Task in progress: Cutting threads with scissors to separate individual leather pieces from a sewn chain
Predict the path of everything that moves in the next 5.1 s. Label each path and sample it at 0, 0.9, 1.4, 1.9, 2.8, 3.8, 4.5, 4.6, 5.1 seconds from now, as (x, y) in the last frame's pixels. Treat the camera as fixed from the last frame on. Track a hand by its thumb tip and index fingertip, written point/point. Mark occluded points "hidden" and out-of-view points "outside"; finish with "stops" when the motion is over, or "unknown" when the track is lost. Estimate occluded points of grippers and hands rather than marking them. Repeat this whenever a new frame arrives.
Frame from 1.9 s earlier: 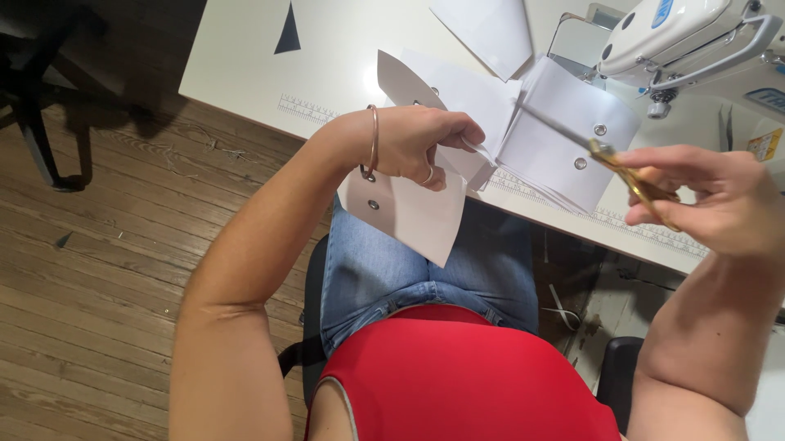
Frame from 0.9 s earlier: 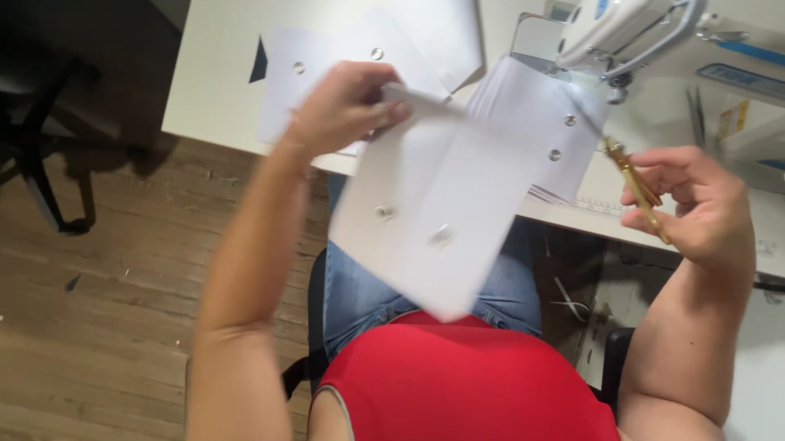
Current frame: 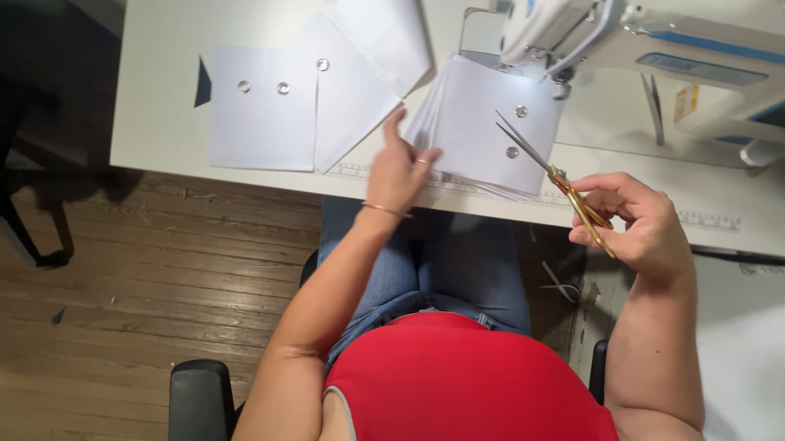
gold-handled scissors: (558, 176) (380, 152) (369, 149) (289, 178) (305, 182) (505, 161) (540, 184) (539, 182) (479, 176)
white leather piece with eyelets: (264, 108) (260, 136) (189, 103) (187, 140) (183, 137) (399, 164) (506, 130) (508, 131) (491, 131)
white leather piece with eyelets: (350, 96) (350, 96) (350, 96) (350, 96) (350, 96) (350, 96) (350, 96) (350, 96) (286, 126)
left hand: (436, 151)/(404, 113) (245, 194)/(265, 200) (197, 171)/(172, 168) (216, 197)/(210, 194) (219, 198)/(211, 193) (328, 182)/(325, 163) (456, 91)/(455, 77) (454, 89)/(445, 77) (297, 174)/(282, 161)
right hand: (570, 237)/(576, 190) (403, 190)/(389, 166) (379, 185)/(378, 160) (309, 185)/(304, 179) (320, 207)/(320, 182) (513, 231)/(523, 170) (530, 230)/(540, 200) (526, 224)/(534, 195) (479, 221)/(485, 187)

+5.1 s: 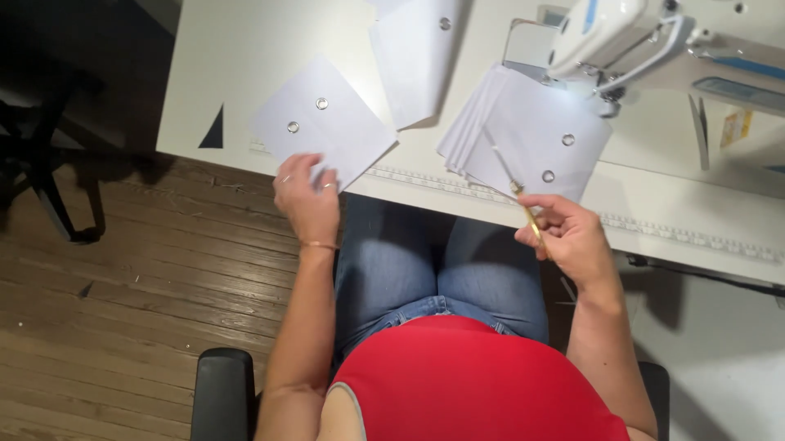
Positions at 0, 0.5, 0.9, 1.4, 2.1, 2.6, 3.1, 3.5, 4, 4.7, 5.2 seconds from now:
gold-handled scissors: (516, 189) (423, 176) (379, 143) (361, 139) (359, 153) (370, 163) (371, 161) (372, 159) (412, 143) (586, 212) (589, 190)
white leather piece with eyelets: (325, 125) (304, 142) (286, 150) (270, 158) (244, 126) (231, 128) (232, 128) (231, 127) (241, 124) (540, 156) (540, 140)
white leather piece with eyelets: (415, 61) (415, 61) (415, 61) (415, 61) (415, 61) (415, 61) (415, 61) (415, 61) (415, 61) (415, 61) (394, 77)
left hand: (333, 173)/(320, 160) (296, 200)/(292, 196) (280, 206)/(277, 205) (272, 213)/(267, 213) (248, 215)/(252, 224) (246, 219)/(250, 226) (251, 217)/(255, 225) (252, 219)/(256, 226) (247, 215)/(256, 222) (513, 80)/(525, 77) (469, 60)/(475, 26)
right hand: (513, 234)/(522, 200) (438, 194)/(435, 173) (404, 168)/(395, 144) (388, 168)/(373, 139) (384, 191)/(373, 149) (389, 209)/(383, 163) (390, 210)/(386, 165) (392, 210)/(388, 162) (418, 198)/(422, 147) (585, 261)/(595, 221) (596, 233)/(590, 199)

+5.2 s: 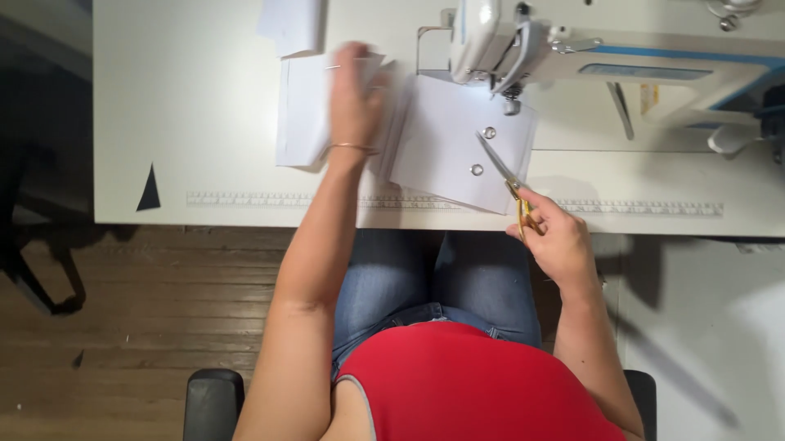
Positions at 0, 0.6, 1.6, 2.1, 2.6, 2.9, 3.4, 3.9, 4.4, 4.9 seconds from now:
gold-handled scissors: (514, 186) (440, 180) (344, 209) (344, 198) (347, 187) (359, 96) (379, 47) (252, 139) (300, 169) (257, 193)
white leather piece with eyelets: (313, 108) (196, 96) (268, 198) (255, 304) (140, 308) outside (196, 226) (229, 223) (205, 209) (198, 218)
white leather piece with eyelets: (292, 25) (292, 25) (292, 25) (235, 202) (197, 306) (130, 152) (150, 136) (202, 153) (245, 98) (245, 98)
white leather piece with eyelets: hidden hidden hidden (272, 92) (284, 203) (206, 85) (253, 74) (278, 65) (352, 46) (352, 46)
white leather piece with eyelets: hidden hidden hidden (363, 18) (178, 121) (213, 140) (342, 43) (379, 10) stops
left hand: (374, 82)/(370, 50) (136, 104)/(157, 73) (289, 234)/(285, 231) (288, 330)/(280, 331) (162, 335)/(125, 313) (4, 299)/outside (206, 266)/(201, 254) (232, 264)/(231, 256) (232, 253)/(226, 250) (222, 266)/(217, 263)
right hand: (528, 228)/(517, 195) (445, 229)/(451, 186) (366, 228)/(361, 208) (362, 227)/(357, 196) (355, 218)/(356, 188) (349, 128)/(368, 96) (366, 70)/(381, 39) (280, 167)/(264, 151) (315, 200)/(313, 165) (271, 196)/(275, 184)

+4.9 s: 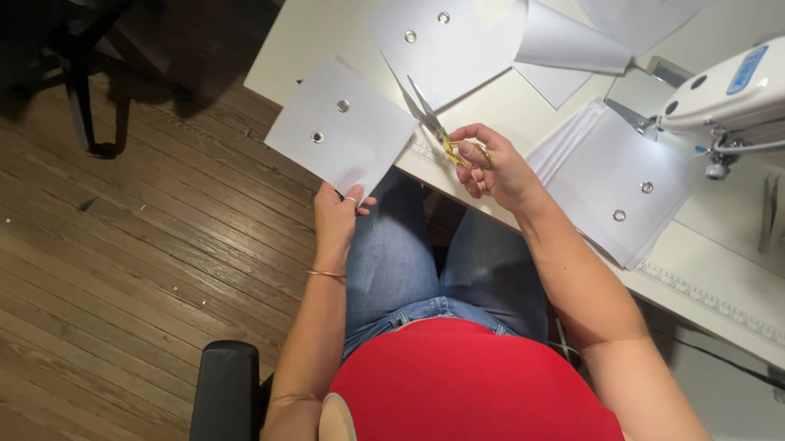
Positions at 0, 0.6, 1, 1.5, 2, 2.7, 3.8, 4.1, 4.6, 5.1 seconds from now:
gold-handled scissors: (442, 135) (470, 141) (490, 156) (511, 161) (663, 220) (658, 261) (508, 176) (482, 139) (500, 149) (505, 163)
white leather piece with eyelets: (341, 130) (346, 114) (367, 104) (370, 103) (551, 191) (619, 191) stops
white leather piece with eyelets: (444, 47) (444, 47) (444, 47) (444, 47) (444, 47) (444, 47) (395, 105) (388, 110) (390, 108) (404, 124)
left hand: (359, 184)/(352, 180) (361, 180)/(358, 177) (379, 183)/(380, 183) (384, 186)/(384, 187) (510, 157)/(520, 144) (624, 114)/(665, 81) (380, 169)/(373, 157) (375, 176)/(373, 168) (379, 170)/(379, 162) (385, 179)/(382, 168)
right hand: (460, 143)/(456, 135) (485, 163)/(478, 144) (504, 197)/(501, 161) (515, 210)/(519, 167) (647, 282)/(668, 225) (648, 304)/(663, 272) (517, 191)/(515, 174) (492, 157)/(493, 144) (510, 173)/(512, 157) (516, 191)/(515, 172)

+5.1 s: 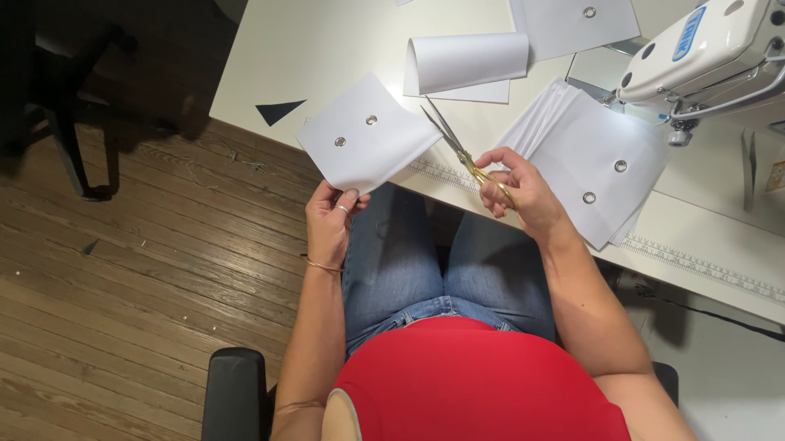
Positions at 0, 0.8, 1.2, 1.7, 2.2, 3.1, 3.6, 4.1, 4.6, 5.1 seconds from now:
gold-handled scissors: (466, 159) (466, 197) (462, 231) (629, 216) (701, 251) (616, 202) (539, 190) (491, 142) (493, 132) (502, 136)
white leather piece with eyelets: (368, 132) (379, 120) (375, 119) (573, 260) (632, 179) (617, 157) stops
white leather piece with eyelets: (466, 64) (466, 64) (466, 64) (466, 64) (466, 64) (522, 8) (396, 100) (392, 111) (386, 115) (387, 116)
left hand: (354, 190)/(350, 180) (353, 185)/(365, 181) (383, 184)/(382, 194) (530, 184)/(545, 180) (588, 119)/(605, 103) (497, 26)/outside (390, 149)/(361, 117) (377, 162)/(352, 126) (371, 169)/(349, 131) (378, 173)/(347, 132)
right hand: (479, 186)/(479, 167) (482, 233)/(485, 201) (480, 262)/(477, 235) (618, 258)/(634, 231) (679, 297)/(702, 271) (608, 251)/(622, 221) (560, 212)/(552, 196) (499, 158)/(502, 146) (504, 151)/(505, 135) (517, 164)/(515, 141)

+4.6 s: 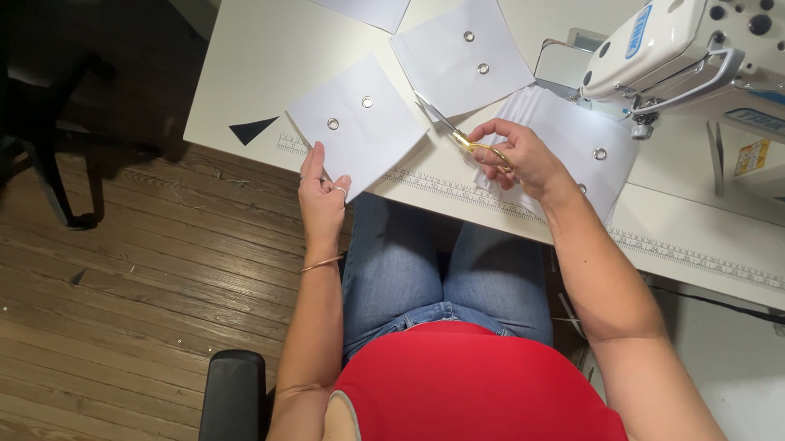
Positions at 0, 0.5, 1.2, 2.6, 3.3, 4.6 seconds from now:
gold-handled scissors: (460, 137) (469, 141) (472, 133) (476, 170) (485, 164) (562, 246)
white leather piece with eyelets: (358, 126) (359, 127) (358, 133) (352, 119) (352, 121) (584, 172)
left hand: (345, 181)/(319, 145) (352, 185)/(318, 147) (356, 195)/(319, 151) (347, 195)/(295, 145) (347, 195)/(293, 146) (508, 167)/(506, 142)
right hand: (472, 155)/(473, 139) (485, 167)/(483, 144) (494, 170)/(481, 142) (492, 212)/(489, 174) (490, 210)/(493, 169) (568, 306)/(578, 258)

